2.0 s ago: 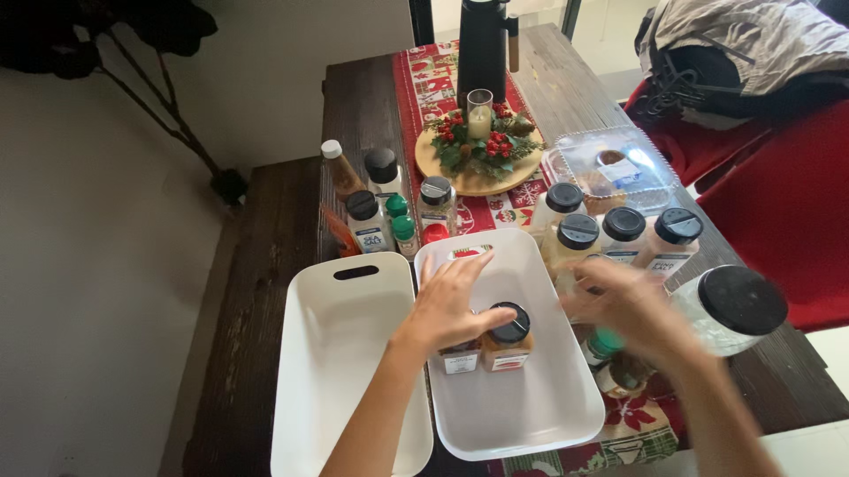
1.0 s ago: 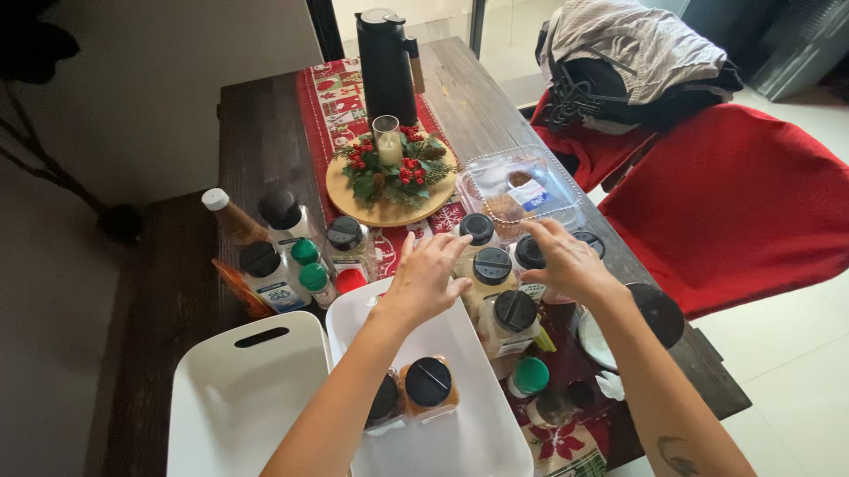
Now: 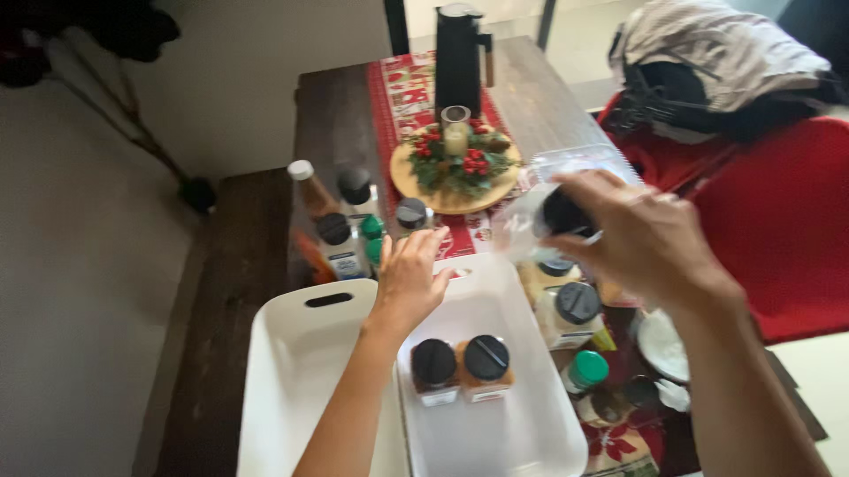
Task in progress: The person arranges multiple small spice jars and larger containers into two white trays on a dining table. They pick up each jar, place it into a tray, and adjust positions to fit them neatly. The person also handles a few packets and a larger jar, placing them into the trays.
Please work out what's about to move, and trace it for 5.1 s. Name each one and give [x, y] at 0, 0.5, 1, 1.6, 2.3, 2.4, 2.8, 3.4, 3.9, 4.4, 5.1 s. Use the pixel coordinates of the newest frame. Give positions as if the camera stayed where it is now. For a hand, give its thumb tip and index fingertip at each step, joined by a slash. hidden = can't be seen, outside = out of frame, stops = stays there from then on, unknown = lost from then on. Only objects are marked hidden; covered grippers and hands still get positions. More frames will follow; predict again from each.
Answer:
dark red spice jar with black lid: [435, 372] [435, 372] [435, 372] [435, 372] [435, 372] [435, 372] [435, 372] [435, 372] [435, 372] [435, 372] [425, 352]
orange spice jar with black lid: [486, 370] [486, 370] [486, 370] [486, 370] [486, 370] [486, 370] [486, 370] [486, 370] [486, 370] [486, 370] [470, 341]
small sea salt grinder with black cap: [541, 221] [423, 322] [419, 308] [404, 292] [409, 293] [408, 294] [402, 300] [406, 296] [408, 302] [414, 286] [414, 286]
small pepper grinder with black cap: [514, 227] [514, 227] [514, 227] [514, 227] [514, 227] [514, 227] [492, 225] [450, 244] [439, 294] [459, 275] [459, 275]
left hand: [451, 273]/[444, 231] [407, 335]/[402, 298] [414, 321]/[397, 277] [406, 301]/[396, 248] [425, 293]/[415, 273] [424, 291]/[414, 273] [415, 298]/[403, 284] [422, 293]/[411, 282] [422, 300]/[410, 275] [422, 376]/[375, 308] [425, 369]/[425, 304]
right hand: [547, 246]/[560, 177] [423, 324]/[420, 284] [417, 327]/[416, 267] [441, 308]/[439, 269] [494, 225]/[504, 203] [502, 217]/[512, 180] [497, 229]/[508, 197] [463, 235]/[463, 191] [432, 300]/[445, 258] [471, 326]/[478, 283] [483, 361]/[480, 303]

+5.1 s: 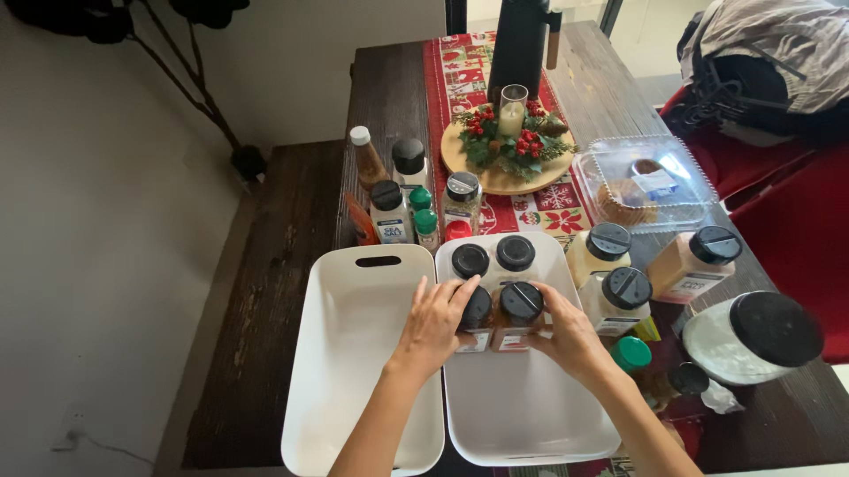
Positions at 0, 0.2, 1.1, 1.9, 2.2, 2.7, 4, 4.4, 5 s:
dark red spice jar with black lid: [474, 319] [475, 315] [475, 311] [479, 301] [482, 296] [477, 296] [504, 352] [497, 353] [497, 353]
orange spice jar with black lid: [517, 317] [519, 312] [523, 306] [523, 306] [524, 295] [517, 295] [550, 354] stops
pale yellow spice jar with black lid: [597, 253] [597, 253] [597, 253] [588, 224] [583, 220] [602, 172] [493, 274] [490, 272] [491, 280]
left hand: [469, 339]/[477, 276] [467, 337]/[477, 275] [489, 338]/[469, 268] [505, 257]/[491, 216] [532, 298]/[515, 251] [521, 306]/[513, 257] [499, 315]/[492, 308] [500, 308]/[497, 299] [481, 299]/[482, 267]
right hand: [526, 340]/[530, 283] [527, 337]/[536, 281] [566, 314]/[546, 276] [588, 240]/[618, 205] [581, 233]/[605, 199] [608, 195]/[650, 142] [479, 288]/[505, 256] [484, 279]/[499, 248] [500, 292]/[505, 268]

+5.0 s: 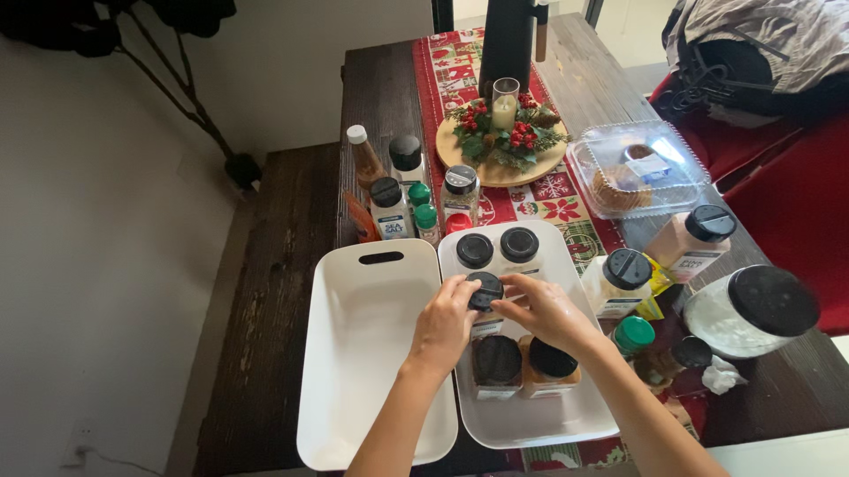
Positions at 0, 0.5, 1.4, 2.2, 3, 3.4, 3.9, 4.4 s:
dark red spice jar with black lid: [497, 367] [497, 367] [497, 367] [497, 367] [497, 367] [497, 367] [486, 403] [492, 389]
orange spice jar with black lid: [550, 366] [550, 366] [550, 366] [550, 366] [550, 366] [550, 366] [543, 394] [547, 385]
pale yellow spice jar with black lid: [484, 303] [481, 298] [488, 303] [488, 325] [469, 352] stops
cream spice jar with black lid: [616, 282] [616, 282] [627, 243] [532, 315] [519, 343] stops
left hand: [477, 315]/[477, 282] [486, 306]/[471, 277] [491, 312]/[480, 277] [489, 321]/[474, 282] [463, 366]/[433, 294] [437, 366]/[431, 291] [499, 437]/[488, 354] [501, 411]/[484, 341]
right hand: [496, 306]/[501, 280] [562, 269]/[570, 235] [627, 234]/[657, 187] [525, 318]/[536, 260] [544, 275]/[526, 285] [563, 332]/[552, 306] [550, 419]/[543, 353] [548, 405]/[546, 337]

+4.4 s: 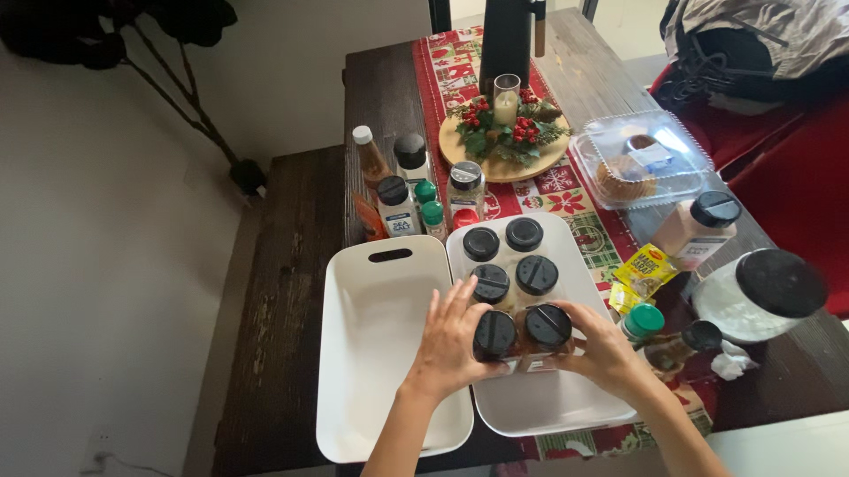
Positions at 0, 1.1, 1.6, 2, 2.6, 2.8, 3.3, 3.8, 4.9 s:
dark red spice jar with black lid: [494, 343] [489, 298] stops
orange spice jar with black lid: [545, 337] [536, 292] stops
rosemary jar with black lid: [466, 191] [466, 191] [446, 204] [509, 159] [515, 328] [509, 347] stops
left hand: [504, 371]/[487, 307] [474, 285]/[469, 262] [473, 289]/[467, 277] [481, 297]/[471, 266] [484, 303]/[491, 287] [487, 309]/[495, 291] [495, 318]/[495, 292] [503, 321]/[493, 284] [454, 276]/[446, 238]
right hand: [550, 366]/[547, 303] [476, 223]/[479, 185] [453, 204]/[465, 176] [528, 155]/[546, 115] [554, 312]/[531, 262] [531, 357]/[512, 296] [514, 366]/[508, 307] [521, 352]/[526, 305] [481, 257]/[478, 236]

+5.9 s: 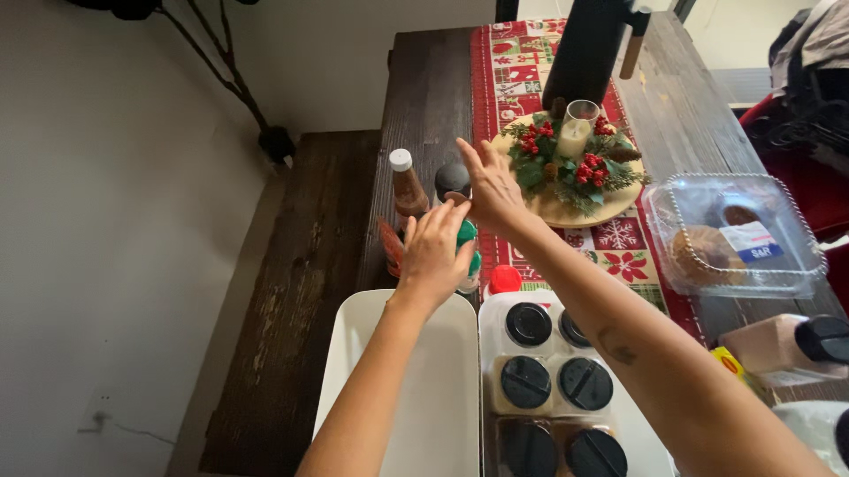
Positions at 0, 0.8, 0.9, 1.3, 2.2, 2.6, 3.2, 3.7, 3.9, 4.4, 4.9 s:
large clear black pepper grinder: [452, 189] [547, 202] [568, 229] [679, 461] outside outside outside outside outside outside outside
left hand: [473, 244]/[465, 201] [440, 345]/[437, 312] [464, 354]/[460, 313] [510, 450]/[524, 407] outside outside outside outside outside/[440, 440] outside/[449, 465] outside/[428, 437]
right hand: [451, 199]/[462, 140] [565, 182]/[578, 144] [598, 234]/[610, 176] outside/[711, 415] outside outside outside outside outside outside outside

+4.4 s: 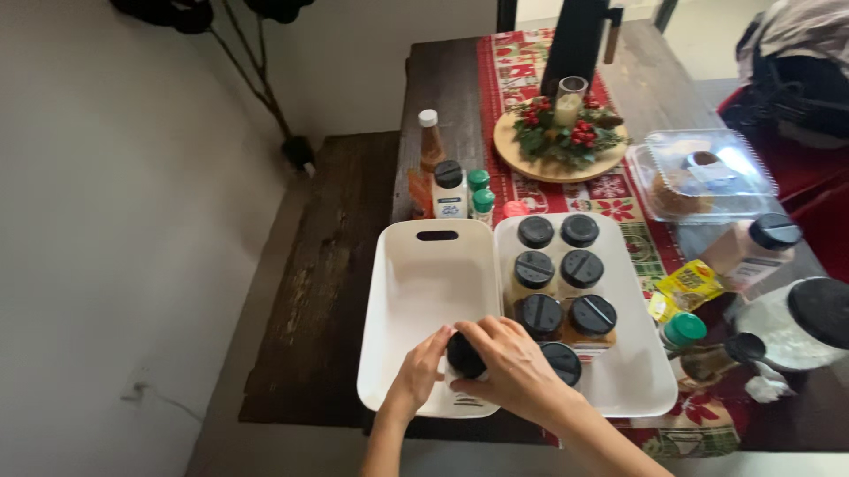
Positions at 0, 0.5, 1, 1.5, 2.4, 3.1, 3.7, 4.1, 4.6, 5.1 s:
large clear black pepper grinder: [466, 367] [444, 341] [444, 341] [444, 341] [444, 341] [444, 341] [444, 341] [444, 341] [424, 316] [424, 318]
pink salt jar with black lid: [748, 253] [748, 253] [748, 253] [748, 253] [746, 198] [594, 147] [297, 268] [307, 300] [326, 316] [327, 317]
left hand: [444, 329]/[454, 329] [426, 296]/[436, 280] [543, 316]/[540, 279] [572, 268]/[573, 233] [533, 251]/[530, 225] [459, 262]/[429, 195] [405, 325]/[374, 237] [404, 344]/[393, 284] [408, 359]/[407, 281] [407, 343]/[408, 299]
right hand: [457, 388]/[458, 326] [523, 364]/[528, 317] [695, 279]/[706, 254] [670, 233]/[679, 208] [673, 224]/[689, 192] [570, 156]/[573, 107] [371, 271]/[393, 219] [426, 341]/[410, 256] [444, 336]/[436, 275] [442, 343]/[440, 274]

